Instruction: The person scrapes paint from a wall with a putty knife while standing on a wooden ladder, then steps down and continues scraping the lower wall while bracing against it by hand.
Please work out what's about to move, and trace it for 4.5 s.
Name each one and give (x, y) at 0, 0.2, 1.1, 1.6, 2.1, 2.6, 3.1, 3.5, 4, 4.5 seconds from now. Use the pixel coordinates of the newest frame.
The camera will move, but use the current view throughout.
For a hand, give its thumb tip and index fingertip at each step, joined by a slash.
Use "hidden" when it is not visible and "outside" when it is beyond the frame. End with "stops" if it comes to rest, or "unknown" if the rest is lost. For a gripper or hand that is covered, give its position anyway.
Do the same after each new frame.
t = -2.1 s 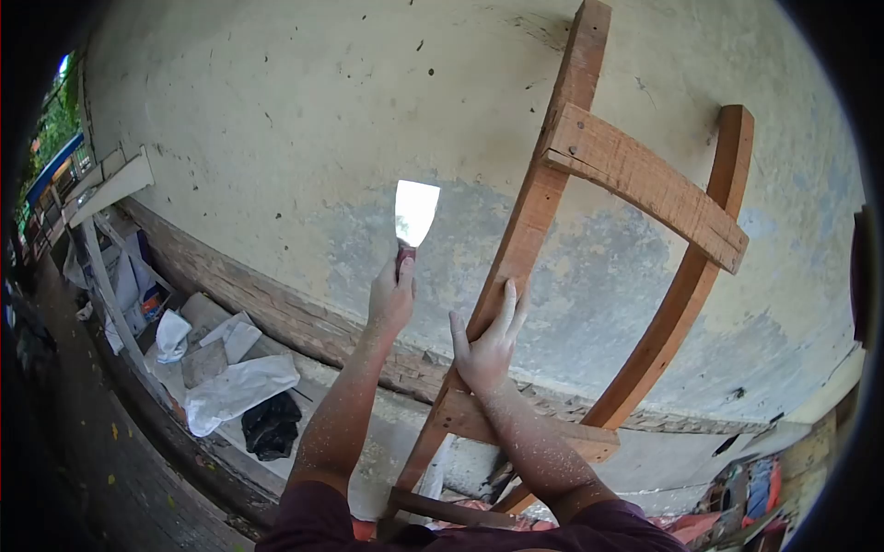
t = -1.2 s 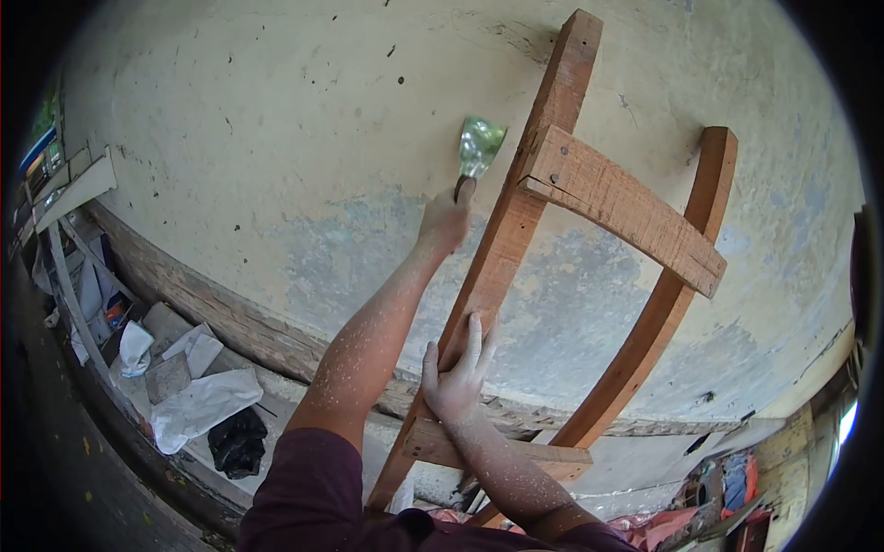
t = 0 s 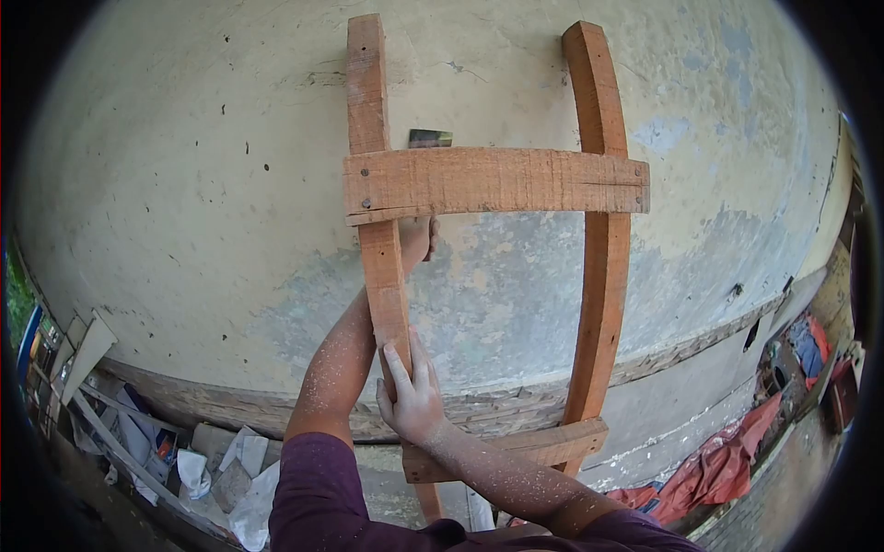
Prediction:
metal putty knife with dark red handle: (430, 141) (425, 137) (307, 256) (284, 244) (217, 92) (230, 39) (270, 203) (279, 181) (316, 184) (324, 171)
left hand: (420, 202)/(430, 215) (432, 190)/(430, 195) (305, 263)/(323, 282) (280, 249)/(305, 277) (210, 89)/(230, 119) (225, 37)/(236, 63) (276, 208)/(282, 231) (292, 207)/(264, 183) (322, 212)/(316, 186) (333, 198)/(326, 171)
right hand: (389, 379)/(388, 343) (388, 381)/(389, 344) (353, 360)/(341, 312) (352, 351)/(345, 310) (350, 347)/(347, 310) (350, 353)/(349, 317) stops

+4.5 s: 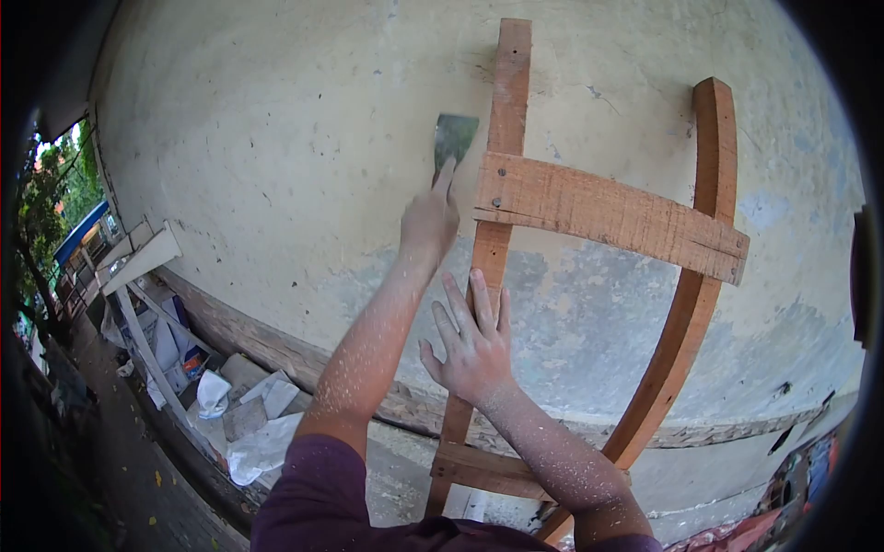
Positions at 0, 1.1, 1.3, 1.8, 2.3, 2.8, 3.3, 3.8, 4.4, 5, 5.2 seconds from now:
metal putty knife with dark red handle: (449, 157) (376, 209) (343, 191) (356, 252) (331, 178) (296, 153) (351, 179) (374, 231) (415, 220) (437, 291) (452, 259)
left hand: (452, 186)/(450, 158) (380, 229)/(375, 203) (350, 209)/(344, 189) (359, 272)/(356, 252) (336, 199)/(332, 179) (306, 177)/(300, 160) (357, 199)/(352, 177) (384, 252)/(377, 231) (418, 253)/(417, 230) (461, 310)/(448, 284) (474, 281)/(463, 255)

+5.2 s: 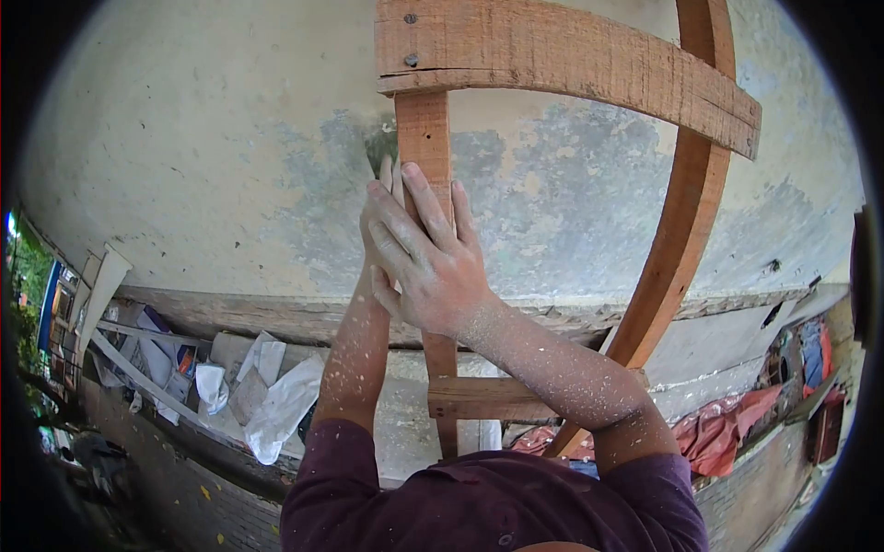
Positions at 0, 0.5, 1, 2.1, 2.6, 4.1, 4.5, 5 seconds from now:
metal putty knife with dark red handle: (385, 160) (381, 180) (301, 177) (316, 231) (306, 222) (283, 205) (261, 133) (269, 108)
left hand: (419, 179)/(398, 152) (405, 197)/(391, 171) (319, 190)/(303, 175) (329, 238)/(315, 228) (296, 218)/(285, 209) (295, 222)/(284, 202) (281, 147)/(265, 129) (286, 126)/(271, 103)

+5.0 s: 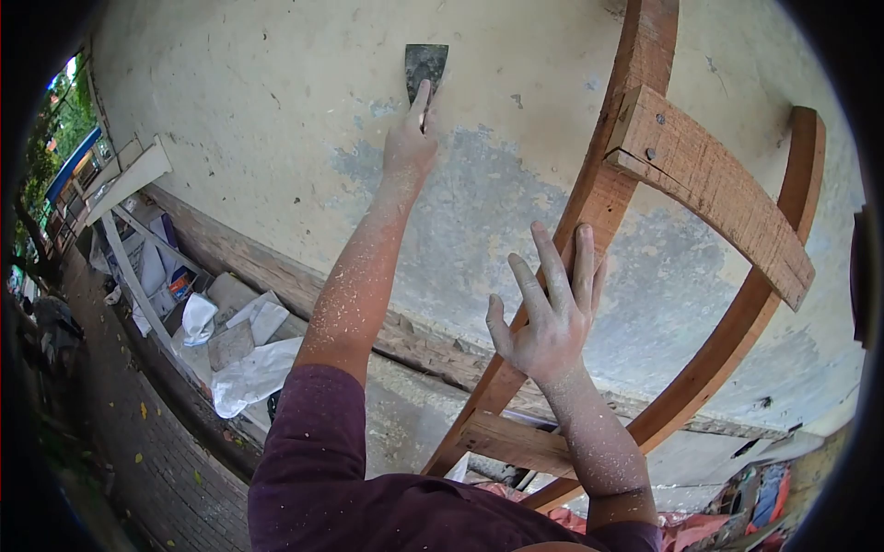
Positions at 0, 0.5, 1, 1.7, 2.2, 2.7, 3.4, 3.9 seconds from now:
metal putty knife with dark red handle: (423, 90) (410, 187) (425, 140) (436, 140) (462, 136) (498, 158) (512, 230) hidden
left hand: (432, 115)/(426, 86) (410, 213)/(413, 184) (430, 166)/(428, 137) (447, 169)/(439, 139) (468, 166)/(466, 135) (504, 194)/(501, 162) (539, 255)/(540, 222) (526, 255)/(525, 224)
right hand: (511, 289)/(518, 258) (508, 294)/(518, 264) (509, 296)/(518, 265) (509, 294)/(518, 265) (509, 296)/(518, 267) (508, 296)/(517, 267) (509, 301)/(519, 271) (506, 305)/(514, 277)

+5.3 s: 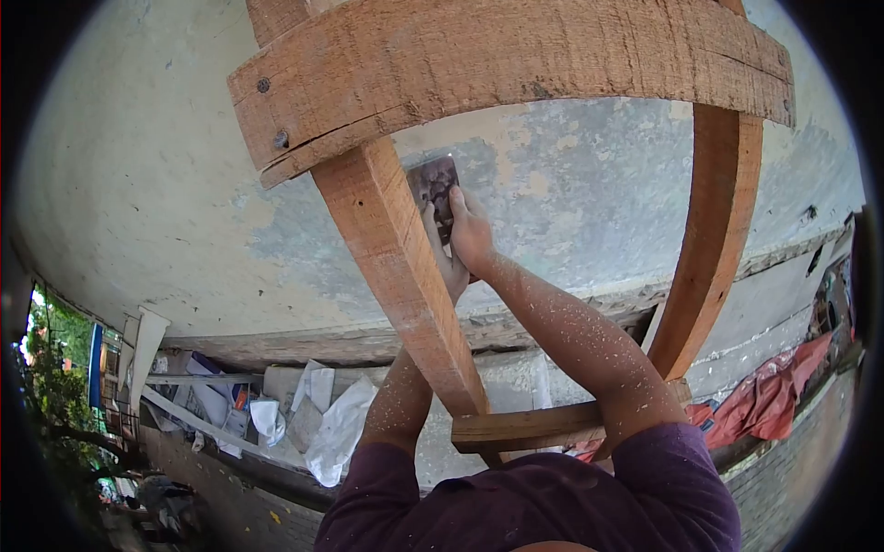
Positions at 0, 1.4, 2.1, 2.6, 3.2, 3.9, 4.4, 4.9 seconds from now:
metal putty knife with dark red handle: (439, 207) (438, 152) (509, 159) (547, 175) (584, 175) (579, 171) (551, 159) (476, 136)
left hand: (463, 233)/(433, 204) (378, 137)/(376, 136) (365, 137)/(359, 135) (350, 115)/(341, 112) (364, 133)/(349, 126) (355, 136)/(335, 128) (351, 147)/(326, 136) (355, 150)/(321, 137)
right hand: (455, 188)/(444, 201) (443, 154)/(443, 172) (513, 166)/(506, 200) (548, 162)/(538, 192) (584, 163)/(570, 192) (579, 161)/(575, 192) (546, 156)/(548, 183) (472, 127)/(476, 160)

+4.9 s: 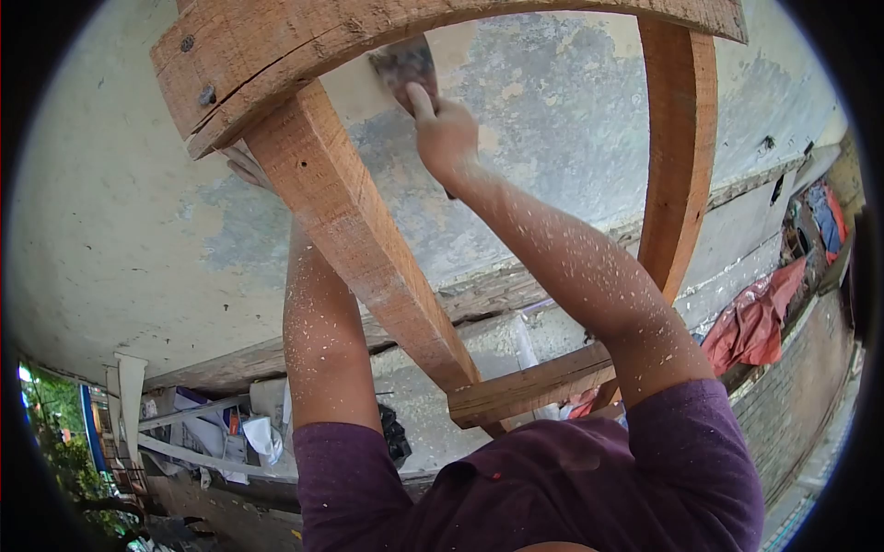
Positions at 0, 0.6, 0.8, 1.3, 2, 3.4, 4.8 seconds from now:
metal putty knife with dark red handle: (417, 95) (416, 101) (404, 83) (486, 111) (526, 72) (520, 93) (564, 65)
left hand: (295, 132)/(258, 125) (295, 115)/(254, 106) (287, 121)/(245, 113) (296, 121)/(250, 114) (277, 124)/(239, 123) (267, 129)/(238, 122) (276, 124)/(247, 116)
right hand: (413, 85)/(421, 120) (410, 90)/(418, 123) (395, 77)/(405, 103) (485, 101)/(485, 133) (522, 68)/(526, 106) (512, 80)/(526, 118) (567, 47)/(553, 87)

